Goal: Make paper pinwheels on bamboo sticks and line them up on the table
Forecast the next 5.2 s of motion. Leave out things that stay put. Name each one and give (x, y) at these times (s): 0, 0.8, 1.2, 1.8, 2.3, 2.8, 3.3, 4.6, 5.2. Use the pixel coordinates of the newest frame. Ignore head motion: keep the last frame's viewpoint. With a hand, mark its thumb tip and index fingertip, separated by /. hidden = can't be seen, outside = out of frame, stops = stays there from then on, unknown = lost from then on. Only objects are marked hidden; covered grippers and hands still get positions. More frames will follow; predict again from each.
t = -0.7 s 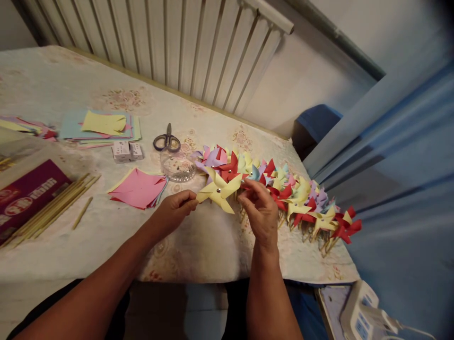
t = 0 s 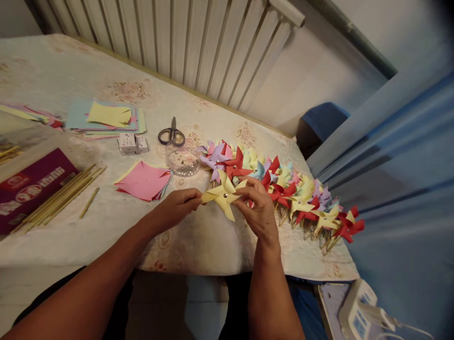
yellow paper pinwheel on a bamboo stick: (224, 195) (225, 198) (225, 198) (229, 191) (224, 185) (207, 192) (205, 192) (203, 193) (204, 203)
left hand: (203, 199)/(201, 208) (206, 202)/(202, 210) (206, 202)/(199, 211) (192, 181)/(196, 188) (202, 194)/(213, 197) (200, 187)/(205, 186) (204, 193)/(207, 189) (204, 194)/(202, 196) (205, 205)/(205, 202)
right hand: (232, 199)/(232, 195) (233, 202)/(238, 202) (234, 201)/(237, 201) (237, 198)/(243, 198) (232, 193)/(235, 194) (213, 198)/(215, 199) (211, 200)/(210, 200) (223, 196)/(224, 185) (211, 206)/(210, 206)

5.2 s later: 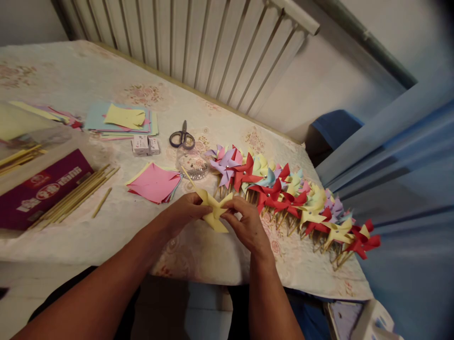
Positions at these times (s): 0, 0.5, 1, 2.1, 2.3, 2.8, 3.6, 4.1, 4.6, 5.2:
yellow paper pinwheel on a bamboo stick: (214, 209) (213, 212) (210, 200) (204, 191) (203, 191) (209, 192) (234, 193) (231, 180) (217, 162) (233, 174)
left hand: (216, 211)/(215, 208) (215, 214)/(216, 212) (210, 201)/(209, 200) (204, 188)/(205, 190) (205, 189)/(205, 192) (207, 191)/(208, 194) (198, 185)/(198, 190) (205, 198)/(203, 196) (211, 200)/(205, 195) (224, 211)/(217, 207)
right hand: (221, 212)/(220, 212) (219, 214)/(220, 216) (225, 208)/(228, 192) (216, 209)/(218, 197) (215, 208)/(214, 200) (223, 204)/(221, 205) (252, 200)/(253, 200) (268, 195)/(272, 189) (239, 199)/(239, 198) (229, 198)/(225, 197)

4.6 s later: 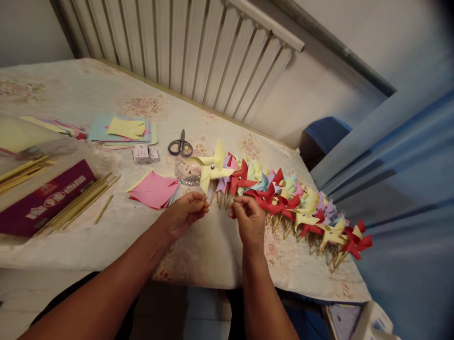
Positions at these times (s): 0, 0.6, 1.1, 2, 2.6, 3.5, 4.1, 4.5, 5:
yellow paper pinwheel on a bamboo stick: (214, 168) (228, 179) (235, 185) (229, 184) (218, 187) (212, 190) stops
left hand: (208, 204)/(203, 200) (221, 214)/(214, 211) (225, 219)/(218, 217) (221, 220)/(215, 218) (207, 194)/(211, 199) (202, 192)/(208, 199) (204, 193)/(207, 200) stops
right hand: (234, 203)/(234, 202) (225, 202)/(221, 201) (225, 201)/(223, 206) (219, 206)/(219, 211) (210, 210)/(209, 215) (204, 214)/(204, 221) stops

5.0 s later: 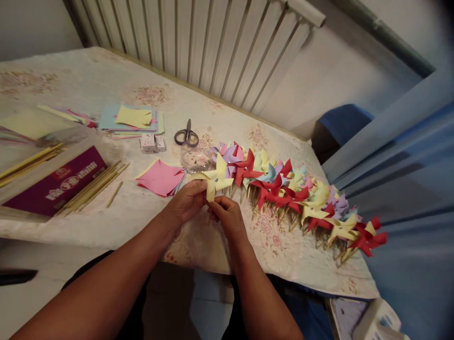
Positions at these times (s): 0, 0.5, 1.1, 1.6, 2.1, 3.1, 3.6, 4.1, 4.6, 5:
yellow paper pinwheel on a bamboo stick: (217, 180) (217, 180) (223, 177) (239, 174) (229, 179) (292, 253) (326, 283) (323, 296) (293, 321) (277, 312)
left hand: (210, 182)/(213, 190) (212, 183)/(214, 190) (214, 184)/(218, 190) (228, 211)/(223, 209) (223, 222)/(217, 225) outside outside outside outside outside
right hand: (209, 201)/(209, 207) (209, 201)/(210, 207) (215, 198)/(216, 204) (229, 193)/(227, 198) (225, 222)/(225, 218) (259, 328)/(246, 309) outside outside outside outside

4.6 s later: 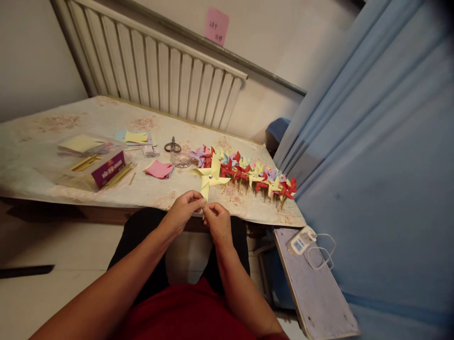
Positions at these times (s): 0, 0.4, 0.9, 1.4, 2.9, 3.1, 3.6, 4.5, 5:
left hand: (208, 200)/(203, 202) (208, 196)/(201, 200) (205, 192)/(198, 198) (207, 196)/(203, 202) (179, 184)/(175, 188) stops
right hand: (204, 206)/(203, 211) (201, 207)/(200, 211) (197, 210)/(197, 212) (206, 209)/(205, 210) (219, 206)/(217, 205) stops

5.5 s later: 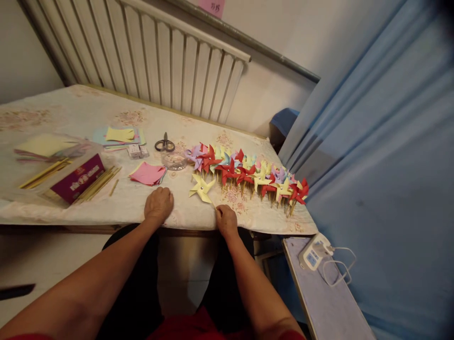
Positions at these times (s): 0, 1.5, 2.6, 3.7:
yellow paper pinwheel on a bamboo stick: (202, 189) (195, 192) stops
left hand: (171, 194)/(169, 196) (170, 194)/(168, 197) (170, 195)/(169, 197) (159, 197)/(157, 201)
right hand: (219, 211)/(215, 210) (216, 209)/(213, 209) (217, 210)/(213, 209) (240, 205)/(237, 207)

